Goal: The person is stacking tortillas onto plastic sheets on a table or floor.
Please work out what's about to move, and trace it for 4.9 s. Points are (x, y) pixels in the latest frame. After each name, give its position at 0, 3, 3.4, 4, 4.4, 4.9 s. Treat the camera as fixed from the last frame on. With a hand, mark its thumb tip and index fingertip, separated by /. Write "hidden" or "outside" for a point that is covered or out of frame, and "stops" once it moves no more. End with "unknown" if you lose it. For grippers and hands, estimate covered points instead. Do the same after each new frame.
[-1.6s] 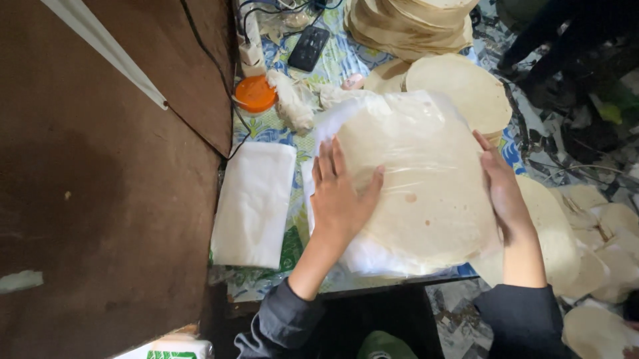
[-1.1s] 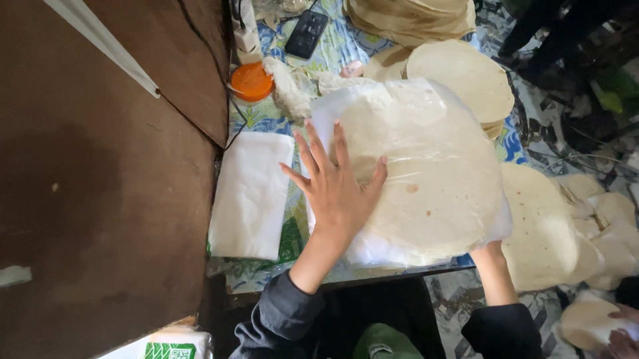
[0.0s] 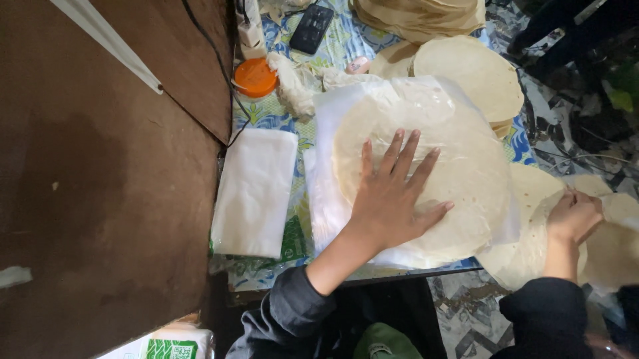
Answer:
large round tortilla: (534, 231) (511, 174) (426, 152) (425, 162) stops
left hand: (449, 207)/(434, 148) (420, 142)/(419, 116) (364, 149)/(353, 141) (340, 198)/(302, 143) (269, 211)/(238, 197) (271, 201)/(254, 197)
right hand: (570, 198)/(571, 192) (545, 100)/(534, 101) (498, 129)/(501, 113) (469, 142)/(521, 77) (398, 196)/(386, 150) (392, 190)/(383, 146)

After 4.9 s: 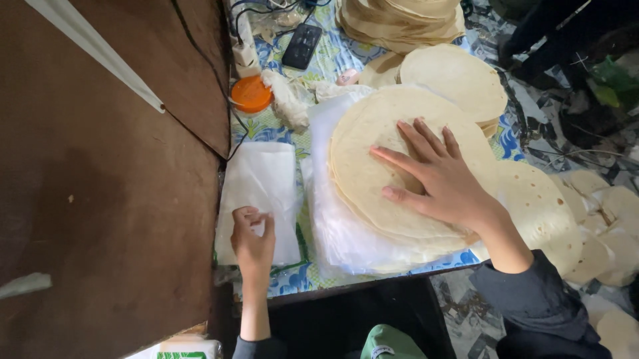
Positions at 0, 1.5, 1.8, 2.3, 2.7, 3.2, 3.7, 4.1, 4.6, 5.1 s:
clear plastic sheet: (260, 199) (354, 152) (403, 133) (416, 147) (417, 158) (423, 166) (417, 168) (417, 171) (413, 166) (418, 171)
clear plastic sheet: hidden (252, 188) (245, 185) (260, 195) (272, 202) stops
left hand: (272, 215)/(255, 212) (273, 221)/(256, 207) (259, 207)/(242, 188) (290, 181)/(280, 156) (327, 155)/(314, 156) (351, 196)/(335, 211) (345, 205)/(328, 210) (414, 181)/(392, 146) (418, 182)/(373, 129) (391, 145)/(382, 109)
right hand: (384, 194)/(372, 153) (459, 120)/(462, 79) (502, 140)/(499, 106) (486, 143)/(497, 91) (484, 156)/(485, 111) (503, 192)/(490, 161) (505, 205)/(491, 168) (437, 159)/(429, 129) (421, 156)/(419, 119) (401, 108)/(394, 96)

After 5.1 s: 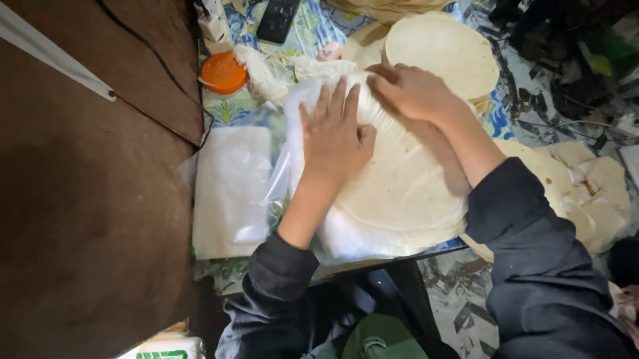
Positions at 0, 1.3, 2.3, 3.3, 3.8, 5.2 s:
clear plastic sheet: (389, 155) (419, 151) stops
large tortilla with brown spots: hidden (518, 195) (518, 219) (517, 216) (519, 213) (529, 204)
clear plastic sheet: (235, 189) (235, 189) (235, 189) (235, 189) (239, 195) (250, 206)
left hand: (362, 126)/(351, 86) (271, 193)/(263, 173) (376, 281)/(384, 275) (363, 278)/(369, 274) (279, 214)/(259, 196) (253, 193)/(255, 189)
right hand: (373, 84)/(366, 71) (462, 219)/(474, 185) (550, 174)/(550, 177) (547, 169)/(547, 172) (550, 176)/(554, 178) (516, 185)/(520, 160)

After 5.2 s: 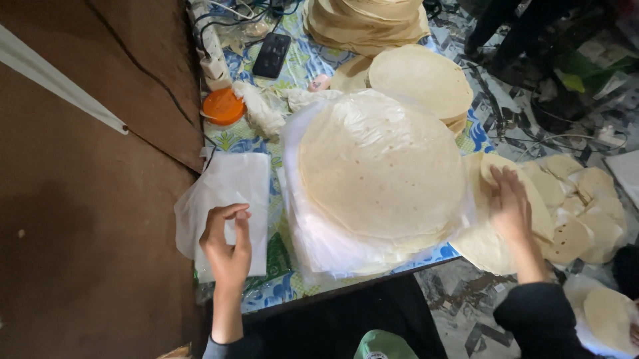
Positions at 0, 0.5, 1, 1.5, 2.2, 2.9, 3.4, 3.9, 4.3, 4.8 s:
large tortilla with brown spots: (509, 209) (494, 214) (497, 309) (421, 231) (491, 306) (367, 313) (412, 316) (438, 213) (372, 169) (372, 167)
small stack of tortillas: (491, 224) (496, 204) (498, 273) (408, 234) (429, 217) (455, 131) (444, 244) stops
left hand: (242, 211)/(245, 207) (248, 213)/(250, 209) (453, 347)/(448, 287) (396, 233)/(401, 213) (454, 307)/(477, 297) (380, 338)/(377, 315) (435, 339)/(393, 303) (342, 246)/(338, 203) (304, 156)/(296, 158) (304, 129)/(294, 136)
right hand: (496, 192)/(497, 168) (507, 233)/(505, 230) (545, 314)/(531, 298) (463, 208)/(445, 208) (505, 187)/(489, 178) (500, 165)/(498, 154) (462, 356)/(452, 277) unknown

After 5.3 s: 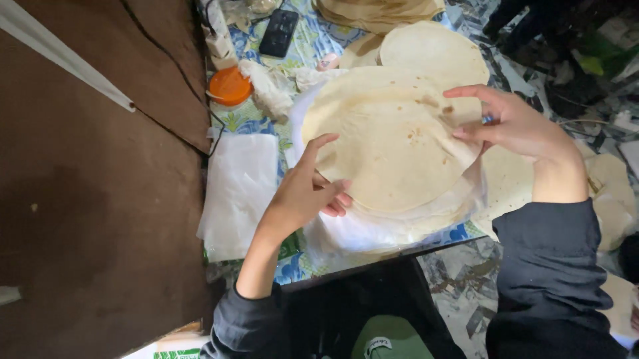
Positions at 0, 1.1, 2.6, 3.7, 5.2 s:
clear plastic sheet: (240, 195) (240, 195) (235, 195) (388, 233) (388, 153)
left hand: (345, 178)/(330, 143) (378, 121)/(371, 94) (268, 217)/(243, 200) (322, 219)/(282, 165) (315, 102)/(309, 127)
right hand: (456, 133)/(446, 99) (397, 110)/(400, 76) (472, 212)/(472, 202) (417, 201)/(386, 160) (448, 104)/(469, 70)

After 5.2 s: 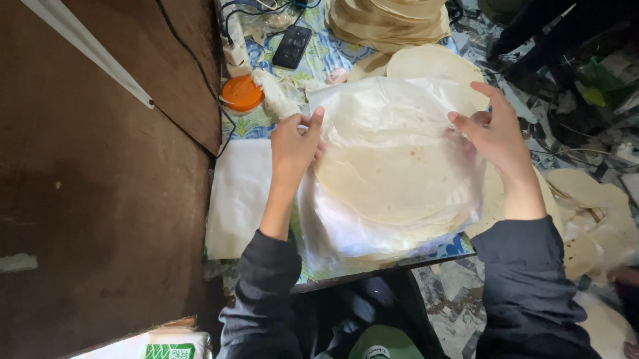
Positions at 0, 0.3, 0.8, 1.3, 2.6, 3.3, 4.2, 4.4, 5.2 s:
left hand: (325, 112)/(318, 136) (335, 172)/(308, 162) (323, 198)/(321, 193) (326, 206)/(321, 202) (354, 153)/(317, 121) (382, 120)/(356, 85) (377, 142)/(360, 117) (393, 169)/(356, 117) (395, 173)/(354, 117)
right hand: (451, 120)/(471, 89) (460, 152)/(469, 116) (472, 169)/(463, 143) (470, 171)/(466, 139) (430, 135)/(444, 106) (414, 125)/(416, 73) (421, 145)/(430, 115) (468, 166)/(477, 144) (460, 203)/(463, 194)

